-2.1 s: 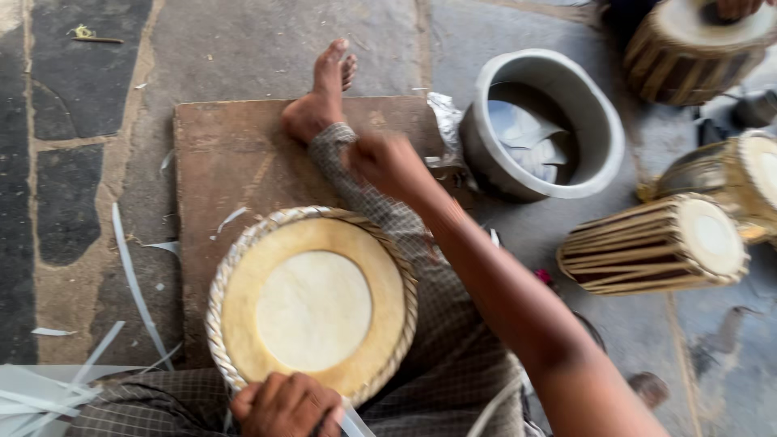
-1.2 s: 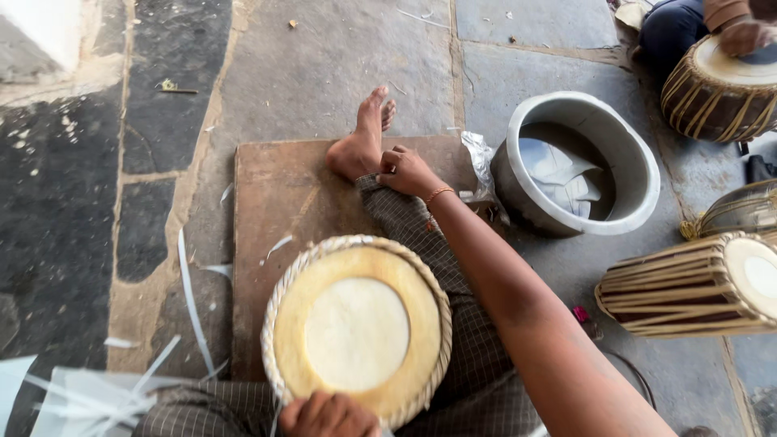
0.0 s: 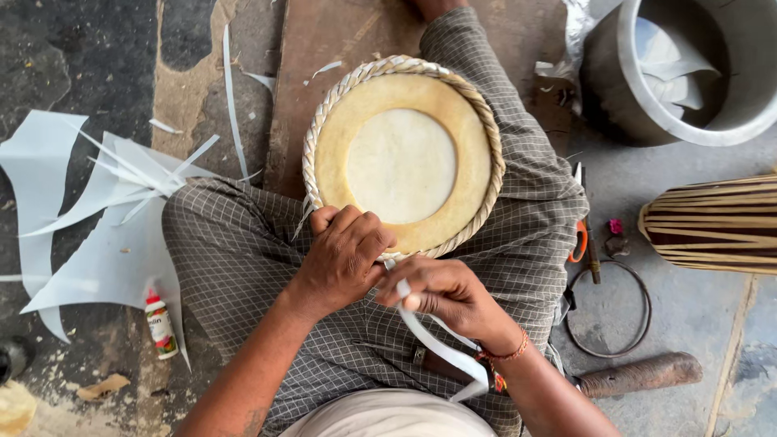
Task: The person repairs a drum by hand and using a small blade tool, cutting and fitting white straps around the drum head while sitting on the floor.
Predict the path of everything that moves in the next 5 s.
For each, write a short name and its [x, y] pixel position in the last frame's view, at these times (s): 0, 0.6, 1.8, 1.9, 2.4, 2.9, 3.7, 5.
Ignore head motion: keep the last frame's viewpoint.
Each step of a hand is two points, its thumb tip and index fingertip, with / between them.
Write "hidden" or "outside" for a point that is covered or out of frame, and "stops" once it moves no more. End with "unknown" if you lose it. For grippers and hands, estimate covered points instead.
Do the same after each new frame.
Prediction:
metal drum with braided rim: [403, 163] [408, 161] [401, 133] [402, 130] [396, 121] [389, 118] [395, 124] [423, 144]
white plastic lacing strap: [439, 344] [436, 341] outside [411, 2] [407, 43] [389, 32] [405, 90] hidden
wooden-handled awl blade tool: [439, 363] [439, 363] [479, 285] [497, 238] [462, 201] [443, 190] [435, 173] [528, 292]
left hand: [392, 257]/[389, 241] [390, 255]/[396, 239] [415, 72]/[399, 91] [421, 86]/[402, 93] [448, 139]/[408, 95] [443, 130]/[398, 99] [427, 122]/[396, 113] [422, 191]/[408, 177]
right hand: [409, 302]/[398, 304] [441, 285]/[426, 299] [481, 325]/[476, 278] [491, 275]/[500, 226] [468, 229]/[481, 178] [453, 208]/[457, 173] [425, 200]/[442, 151] [570, 384]/[547, 359]

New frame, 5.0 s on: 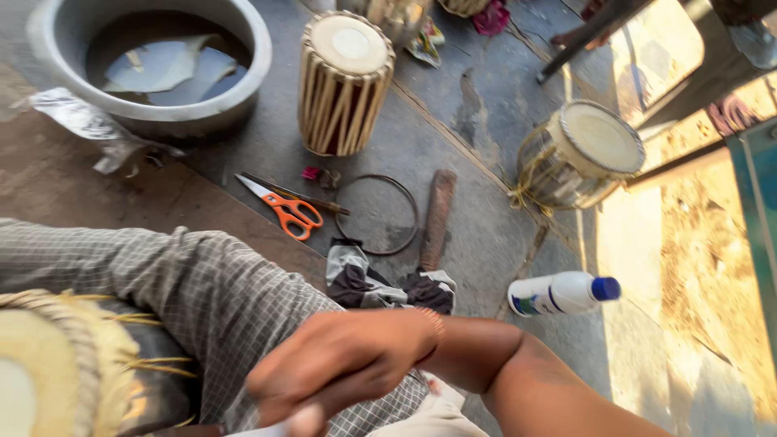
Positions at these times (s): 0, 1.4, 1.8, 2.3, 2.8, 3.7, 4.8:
metal drum with braided rim: [79, 370] outside [4, 394] [41, 397] [1, 399] outside outside
white plastic lacing strap: hidden outside outside outside outside [18, 337] [62, 394]
wooden-handled awl blade tool: [194, 431] outside [164, 422] hidden hidden [170, 418] hidden
left hand: [140, 387]/[107, 402] [91, 420]/[69, 423] [108, 406]/[85, 409] [133, 386]/[121, 385] [96, 426]/[87, 429] [102, 399]/[89, 402] [62, 412]/[1, 421]
right hand: [309, 424]/[284, 427] [203, 351]/[190, 338] [219, 400]/[208, 377] outside/[185, 435] outside/[201, 398] [207, 431]/[193, 384] outside

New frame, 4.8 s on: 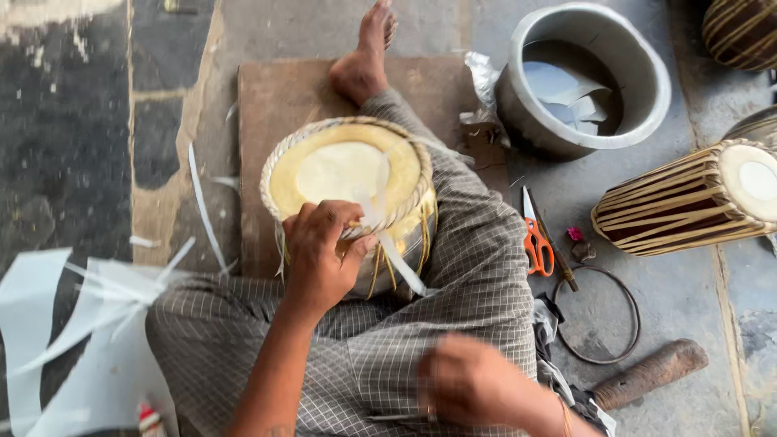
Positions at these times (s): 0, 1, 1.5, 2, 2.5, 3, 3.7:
metal drum with braided rim: [352, 200] [349, 193] [352, 165] [356, 190] [350, 204] [342, 197] [335, 191]
white plastic lacing strap: [386, 225] [367, 182] [372, 178] [372, 175] [360, 161] [356, 145] [359, 142]
wooden-handled awl blade tool: hidden [452, 397] [452, 397] [452, 397] [430, 408] [409, 258] [407, 252]
left hand: [374, 233]/[360, 211] [371, 216]/[355, 198] [369, 192]/[358, 180] [380, 211]/[364, 193] [371, 198]/[355, 175] [390, 209]/[355, 183] [393, 207]/[353, 184]
right hand: [438, 404]/[434, 378] [398, 267]/[390, 268] [404, 264]/[397, 274] [371, 315]/[377, 306] [447, 398]/[428, 374] [425, 282]/[425, 234] [416, 273]/[418, 232]

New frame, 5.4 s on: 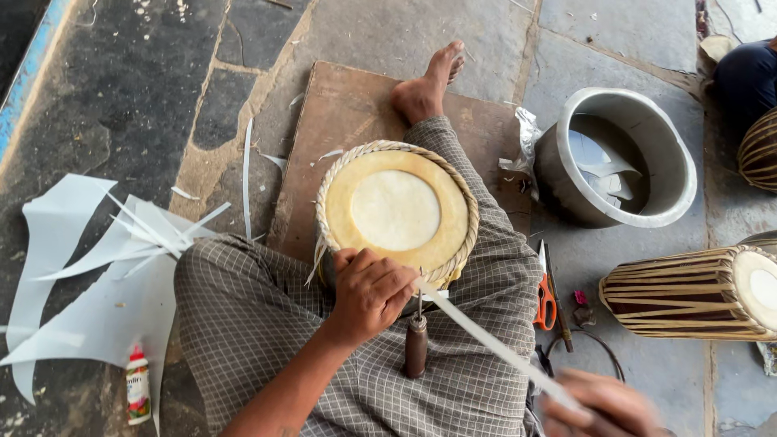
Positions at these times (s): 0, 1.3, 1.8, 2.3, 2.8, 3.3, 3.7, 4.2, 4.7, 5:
metal drum with braided rim: [396, 218] [406, 215] stops
white plastic lacing strap: [492, 342] [384, 263] [396, 265] [378, 255] [395, 251] [405, 231] [433, 266] [436, 282] [420, 306] [446, 304]
wooden-handled awl blade tool: [416, 340] [416, 340] [416, 340] [416, 340] [416, 340] [431, 343] [439, 301] outside stops
left hand: [418, 282]/[415, 276] [436, 299]/[432, 286] [425, 279]/[414, 275] [423, 276]/[415, 270] [439, 279]/[430, 271] [438, 256]/[424, 257] [439, 241]/[432, 233] [434, 263]/[432, 256] [429, 267]/[422, 263] [432, 268]/[416, 259]
right hand: [551, 398]/[534, 391] [440, 300]/[443, 292] [449, 295]/[450, 289] [449, 290]/[450, 283] [441, 280]/[446, 273] [422, 329]/[414, 301] [434, 328]/[439, 288] [463, 355]/[454, 345] [423, 351]/[434, 346] [449, 342]/[450, 333]

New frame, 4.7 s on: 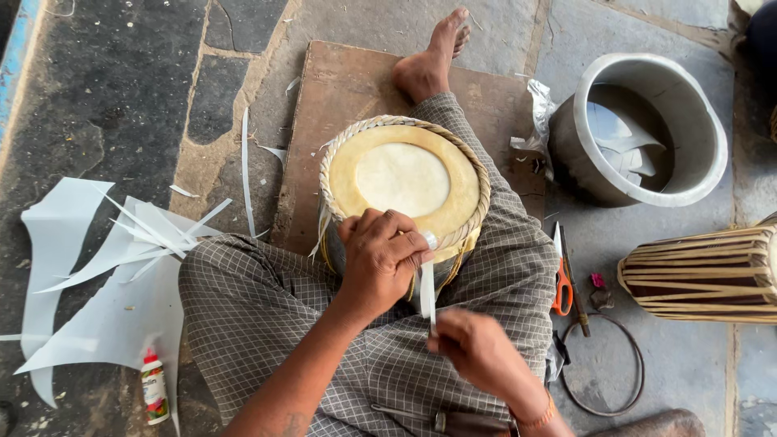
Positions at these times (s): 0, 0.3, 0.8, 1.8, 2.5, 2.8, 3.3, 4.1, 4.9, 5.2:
metal drum with braided rim: [404, 197] [408, 195] [406, 189] [407, 201] [414, 198] [400, 203] [401, 192] [405, 215] [411, 206] [411, 206]
white plastic lacing strap: [427, 289] [453, 289] [442, 267] [445, 325] [450, 378] [450, 378] [450, 378] [450, 378] [429, 375] [395, 318]
wooden-handled awl blade tool: [467, 424] [467, 424] [467, 424] [446, 407] [622, 357] [522, 219] [474, 216] [410, 211] [422, 214] [422, 214]
left hand: [435, 253]/[427, 249] [438, 254]/[421, 245] [431, 240]/[423, 219] [416, 289]/[414, 288] [365, 259]/[367, 246] [400, 269]/[402, 250] [391, 252]/[395, 231] [385, 250]/[386, 243] [402, 328]/[391, 330] [395, 338]/[389, 341]
right hand: [429, 338]/[441, 332] [455, 334]/[456, 324] [498, 288]/[478, 295] [455, 424]/[463, 409] [703, 338]/[674, 312] [570, 185]/[565, 175] [424, 170]/[418, 157] [394, 198]/[413, 167] [424, 310]/[428, 300] [389, 358]/[388, 346]

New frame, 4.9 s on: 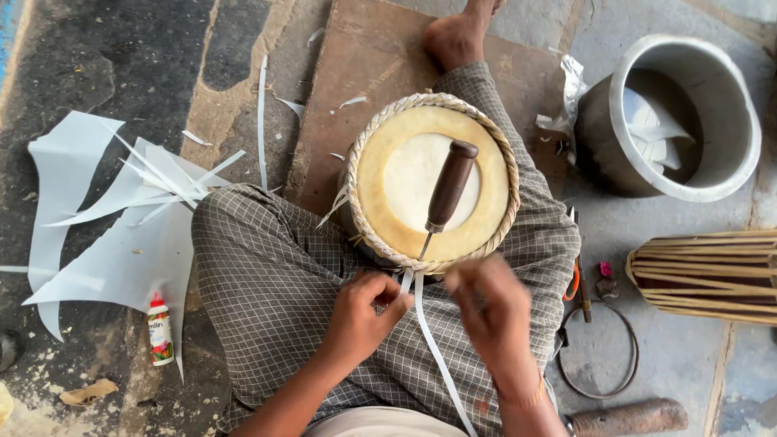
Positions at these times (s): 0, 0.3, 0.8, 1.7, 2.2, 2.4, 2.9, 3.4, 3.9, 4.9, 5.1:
white plastic lacing strap: [435, 346] [405, 290] [407, 335] [400, 326] [408, 324] [403, 334] [392, 307] [392, 305] [389, 304] [402, 317] [407, 310]
left hand: [414, 300]/[402, 301] [410, 310]/[402, 312] [394, 306]/[399, 312] [426, 355]/[425, 338] [412, 331]/[410, 331] [395, 314]/[394, 317] [399, 274]/[399, 270] [402, 275]/[400, 272] [401, 273]/[400, 270] [409, 278]/[411, 270] [412, 280]/[395, 271]
right hand: [443, 284]/[448, 275] [399, 328]/[400, 316] [429, 339]/[426, 332] [434, 341]/[434, 332] [430, 332]/[436, 316] [432, 308]/[435, 296] [388, 333]/[385, 340] [385, 332]/[378, 335] unknown

